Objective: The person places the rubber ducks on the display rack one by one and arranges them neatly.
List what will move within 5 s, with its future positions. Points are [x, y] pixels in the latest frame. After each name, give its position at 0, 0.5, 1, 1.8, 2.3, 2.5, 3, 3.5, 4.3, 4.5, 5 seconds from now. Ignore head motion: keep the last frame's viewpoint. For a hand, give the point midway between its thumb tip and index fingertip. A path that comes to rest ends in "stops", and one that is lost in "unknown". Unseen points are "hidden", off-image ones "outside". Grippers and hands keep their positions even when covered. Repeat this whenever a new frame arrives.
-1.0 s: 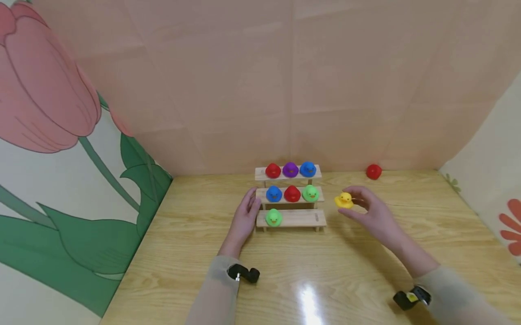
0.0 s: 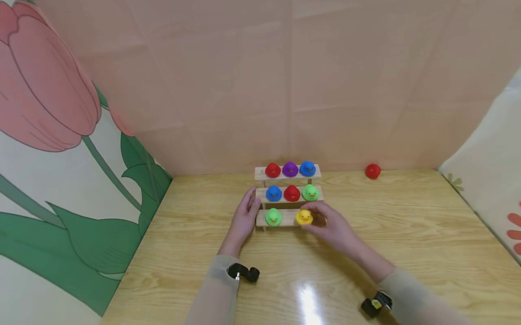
yellow rubber duck: [304, 218] [295, 218] stops
right hand: [311, 218] [302, 220] [300, 219] [299, 220] [305, 220] [319, 216] [361, 192] [388, 172] [385, 170] [382, 171] [372, 172]

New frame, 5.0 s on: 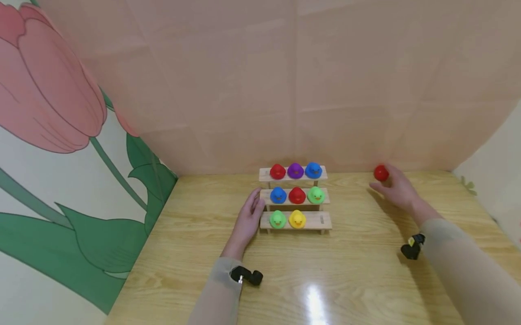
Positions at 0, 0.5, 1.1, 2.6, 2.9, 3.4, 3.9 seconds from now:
red rubber duck: [381, 173] [378, 178] [378, 186] [379, 192] [378, 192] [369, 193] [369, 193]
right hand: [382, 174] [383, 175] [390, 180] [384, 189] [385, 189] [374, 189] [376, 190]

